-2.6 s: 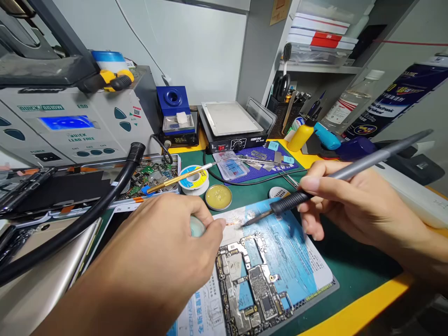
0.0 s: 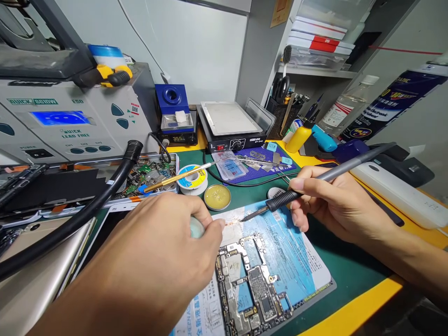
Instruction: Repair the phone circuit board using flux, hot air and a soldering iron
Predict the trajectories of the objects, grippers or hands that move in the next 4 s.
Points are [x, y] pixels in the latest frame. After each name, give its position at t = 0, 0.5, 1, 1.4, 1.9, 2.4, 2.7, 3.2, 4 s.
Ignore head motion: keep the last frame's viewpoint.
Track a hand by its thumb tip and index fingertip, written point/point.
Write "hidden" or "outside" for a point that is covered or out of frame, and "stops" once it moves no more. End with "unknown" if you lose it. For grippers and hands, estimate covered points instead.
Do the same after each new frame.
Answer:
right hand: [287, 183]/[303, 196] [288, 185]/[303, 199] [287, 183]/[303, 196] [295, 174]/[304, 192] [300, 200]/[293, 195] [297, 199]/[290, 194] [300, 200]/[291, 193] [295, 196]/[287, 191] [284, 184]/[300, 198]

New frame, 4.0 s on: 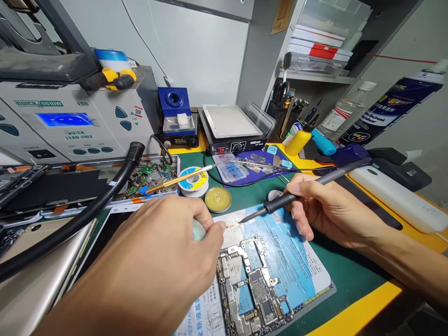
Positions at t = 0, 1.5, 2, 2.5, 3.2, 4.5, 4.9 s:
black soldering iron: [309, 189] [310, 187] [308, 189] [315, 191] [309, 197] [312, 196] [316, 197]
left hand: [219, 223]/[201, 250] [216, 225]/[202, 252] [217, 227]/[201, 253] [214, 229]/[200, 254] [218, 232]/[202, 253] [216, 227]/[200, 247] [217, 233]/[203, 253]
right hand: [284, 187]/[300, 201] [282, 184]/[301, 201] [281, 186]/[301, 205] [301, 194]/[296, 193] [294, 203]/[288, 199] [298, 202]/[290, 198] [301, 201]/[293, 199]

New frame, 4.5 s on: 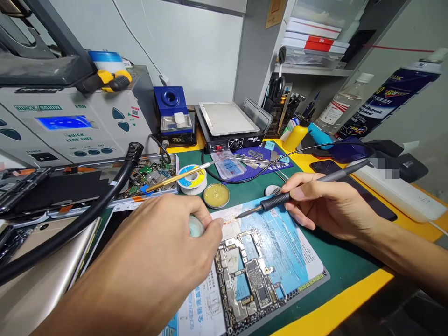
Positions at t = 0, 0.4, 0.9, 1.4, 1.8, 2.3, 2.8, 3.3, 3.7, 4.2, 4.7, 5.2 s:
right hand: [292, 195]/[285, 192] [295, 195]/[287, 193] [295, 194]/[287, 194] [295, 194]/[289, 192] [293, 195]/[290, 193] [294, 193]/[289, 193] [295, 195]/[291, 193] [295, 195]/[290, 194] [296, 191]/[291, 189] [298, 199]/[293, 196] stops

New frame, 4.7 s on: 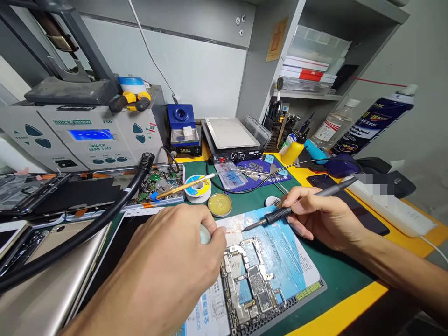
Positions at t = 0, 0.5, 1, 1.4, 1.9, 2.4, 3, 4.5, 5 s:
left hand: [214, 233]/[208, 251] [214, 231]/[208, 251] [215, 233]/[209, 252] [220, 233]/[212, 240] [213, 231]/[207, 250] [218, 231]/[210, 244] [214, 231]/[207, 252] [212, 242]/[208, 253] [217, 239]/[207, 252]
right hand: [293, 210]/[290, 207] [292, 212]/[289, 208] [295, 212]/[292, 210] [291, 195]/[283, 197] [282, 200]/[295, 212] [281, 199]/[291, 212] [284, 198]/[293, 209] [288, 198]/[297, 208] [283, 200]/[297, 213]

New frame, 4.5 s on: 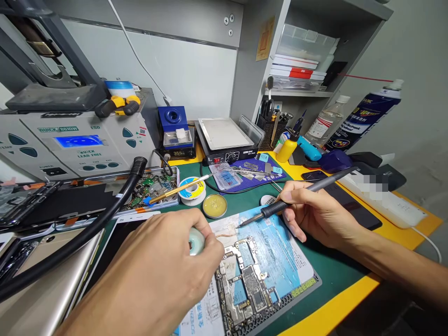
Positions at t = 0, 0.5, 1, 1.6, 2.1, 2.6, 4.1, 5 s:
black soldering iron: [298, 197] [293, 202] [296, 202] [312, 189] [354, 195] [347, 195] [302, 198] [308, 210]
pale green desoldering wick spool: [195, 242] [196, 240] [198, 241] [192, 237] [185, 237] [185, 237] [187, 238] [193, 239]
left hand: [207, 244]/[203, 256] [211, 241]/[202, 254] [209, 243]/[202, 252] [211, 241]/[203, 255] [212, 238]/[203, 253] [212, 238]/[203, 253] [205, 237]/[200, 251] [204, 239]/[202, 242]
right hand: [281, 196]/[290, 206] [276, 199]/[290, 211] [277, 198]/[290, 210] [303, 194]/[300, 191] [348, 214]/[352, 197] [346, 213]/[345, 198] [288, 200]/[285, 202] [288, 223]/[286, 217]

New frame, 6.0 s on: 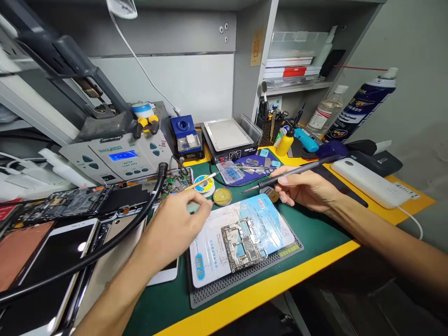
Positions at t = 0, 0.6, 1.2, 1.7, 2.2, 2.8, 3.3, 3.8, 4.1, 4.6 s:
black soldering iron: [287, 176] [295, 173] [292, 167] [292, 168] [291, 164] [295, 164] stops
pale green desoldering wick spool: [194, 207] [178, 238] [195, 233] stops
left hand: [213, 204]/[207, 214] [203, 241]/[188, 213] [212, 236]/[203, 222] [183, 229]/[182, 225] unknown
right hand: [278, 182]/[273, 178] [283, 175]/[284, 174] [282, 159]/[276, 166] [278, 158]/[267, 159] [281, 159]/[269, 159] [286, 154]/[274, 155] [287, 155]/[275, 155] [287, 154]/[276, 155] [287, 154]/[276, 154] [289, 151]/[277, 151]

